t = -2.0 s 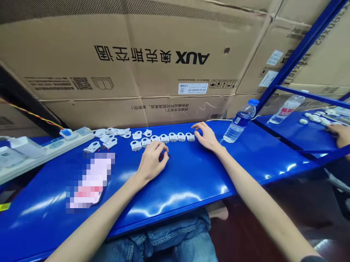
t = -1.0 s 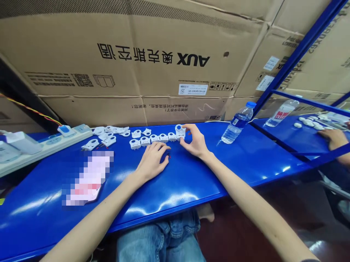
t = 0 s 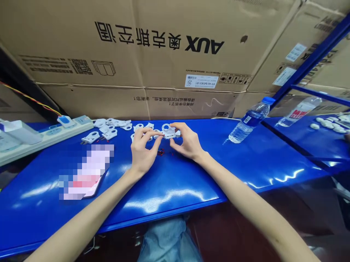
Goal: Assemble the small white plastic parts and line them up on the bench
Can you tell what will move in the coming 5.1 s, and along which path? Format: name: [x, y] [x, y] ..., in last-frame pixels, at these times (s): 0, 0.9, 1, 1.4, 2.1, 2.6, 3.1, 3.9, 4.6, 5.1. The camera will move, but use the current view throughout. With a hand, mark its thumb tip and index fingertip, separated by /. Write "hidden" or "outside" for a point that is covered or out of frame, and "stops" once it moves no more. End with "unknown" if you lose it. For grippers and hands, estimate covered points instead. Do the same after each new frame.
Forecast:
white plastic ring-top plug part: [168, 132] [165, 133] [165, 134] [165, 133] [166, 133] [170, 128] [194, 129] [195, 133] stops
white plastic ring-top plug part: [178, 134] [178, 134] [178, 134] [178, 134] [178, 134] [178, 134] [178, 134] [178, 134] [187, 125] [173, 133]
left hand: [161, 135]/[162, 134] [158, 133]/[160, 132] [159, 133]/[160, 132] [158, 133]/[159, 133] [161, 134]/[162, 132] [165, 139]/[163, 122] [171, 153]/[174, 148] [176, 155]/[179, 149] [177, 156]/[175, 157] [162, 135]/[163, 134]
right hand: [173, 139]/[169, 126] [169, 141]/[165, 130] [168, 141]/[164, 129] [169, 139]/[165, 130] [169, 139]/[165, 129] [173, 135]/[173, 123] [195, 131]/[195, 122] [193, 134]/[191, 126] [187, 133]/[183, 129] [175, 139]/[171, 131]

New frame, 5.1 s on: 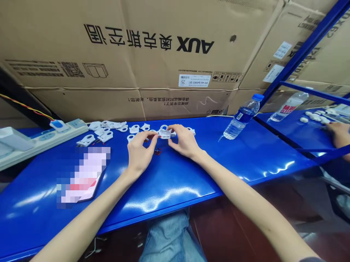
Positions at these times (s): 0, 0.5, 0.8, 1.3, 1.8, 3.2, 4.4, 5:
white plastic ring-top plug part: [165, 132] [162, 135] [163, 136] [166, 135] [165, 136] [164, 136] [181, 132] hidden
left hand: [157, 135]/[158, 134] [156, 137]/[157, 136] [155, 139]/[158, 137] [159, 139]/[162, 137] [160, 138]/[159, 139] [158, 137]/[161, 137] [160, 151]/[161, 150] [160, 150]/[161, 150]
right hand: [171, 138]/[166, 131] [167, 142]/[161, 127] [166, 144]/[160, 129] [167, 142]/[163, 128] [167, 143]/[163, 129] [165, 144]/[162, 129] [185, 134]/[184, 132] [174, 139]/[172, 133]

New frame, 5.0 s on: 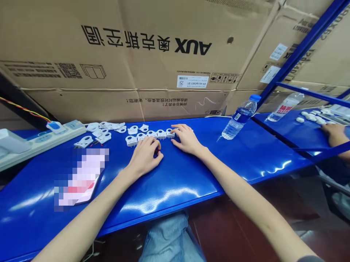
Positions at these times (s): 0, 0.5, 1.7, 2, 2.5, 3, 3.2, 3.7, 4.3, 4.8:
white plastic ring-top plug part: [170, 133] [167, 130] [162, 137] [162, 137] [161, 137] [161, 137] [160, 136] [168, 129] [170, 133] hidden
left hand: [159, 151]/[159, 151] [157, 140]/[159, 140] [157, 140]/[158, 137] [158, 141]/[160, 140] [156, 138]/[158, 136] [156, 138]/[158, 135] [153, 137]/[156, 133] [156, 143]/[159, 140] [157, 152]/[157, 152] [158, 150]/[158, 150]
right hand: [172, 140]/[170, 134] [170, 140]/[167, 133] [166, 147]/[162, 140] [167, 147]/[162, 141] [167, 146]/[160, 141] [166, 146]/[160, 141] [166, 145]/[162, 139] [172, 138]/[170, 132] [172, 139]/[170, 131] [165, 143]/[163, 140]

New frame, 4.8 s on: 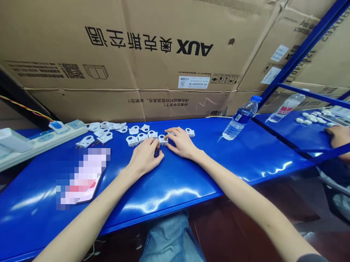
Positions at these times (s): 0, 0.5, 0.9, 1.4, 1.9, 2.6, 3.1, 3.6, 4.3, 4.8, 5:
white plastic ring-top plug part: [163, 139] [165, 132] [162, 135] [162, 138] [161, 134] [162, 137] [161, 136] [161, 134] hidden hidden hidden
white plastic ring-top plug part: [153, 135] [153, 135] [153, 135] [153, 135] [153, 135] [153, 135] [153, 135] [153, 135] [162, 135] stops
left hand: [160, 150]/[159, 150] [161, 149]/[163, 149] [157, 138]/[159, 138] [157, 139]/[159, 139] [158, 138]/[158, 130] [155, 142]/[157, 139] [155, 142]/[157, 142] [154, 144]/[156, 148] [160, 144]/[165, 143] [150, 149]/[156, 146] [152, 152]/[158, 149]
right hand: [166, 144]/[164, 140] [170, 138]/[167, 136] [169, 140]/[164, 138] [166, 142]/[163, 140] [167, 140]/[163, 137] [167, 141]/[165, 138] [168, 141]/[164, 137] [168, 142]/[163, 137] [165, 142]/[161, 129] [167, 142]/[163, 135] [168, 141]/[163, 135]

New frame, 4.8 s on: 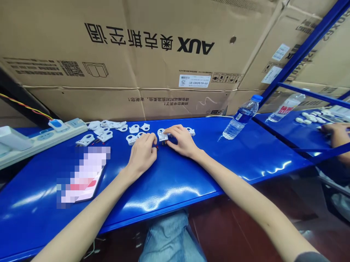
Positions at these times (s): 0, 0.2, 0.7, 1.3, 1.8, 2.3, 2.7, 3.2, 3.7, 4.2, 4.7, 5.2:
left hand: [151, 148]/[156, 145] [152, 151]/[158, 148] [154, 146]/[157, 146] [160, 150]/[165, 150] [158, 146]/[162, 147] [160, 147]/[162, 147] [155, 138]/[157, 138] [158, 137]/[158, 136] [155, 136]/[155, 137] [155, 136]/[154, 137] [150, 139]/[158, 133] [157, 141]/[160, 137]

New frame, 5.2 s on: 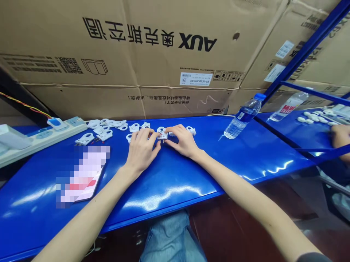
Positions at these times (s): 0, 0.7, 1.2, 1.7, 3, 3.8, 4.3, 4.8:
white plastic ring-top plug part: [162, 134] [156, 135] stops
white plastic ring-top plug part: hidden hidden hidden hidden hidden [167, 133] [165, 133] [161, 140]
left hand: [158, 140]/[161, 135] [153, 138]/[154, 136] [152, 138]/[153, 138] [152, 138]/[153, 138] [146, 136]/[146, 135] [152, 143]/[154, 138] [158, 147]/[159, 149] [153, 141]/[155, 143]
right hand: [166, 140]/[164, 134] [167, 141]/[164, 132] [168, 140]/[165, 133] [168, 140]/[165, 134] [168, 140]/[162, 130] [170, 140]/[166, 126] [170, 140]/[164, 125] [167, 146]/[158, 131]

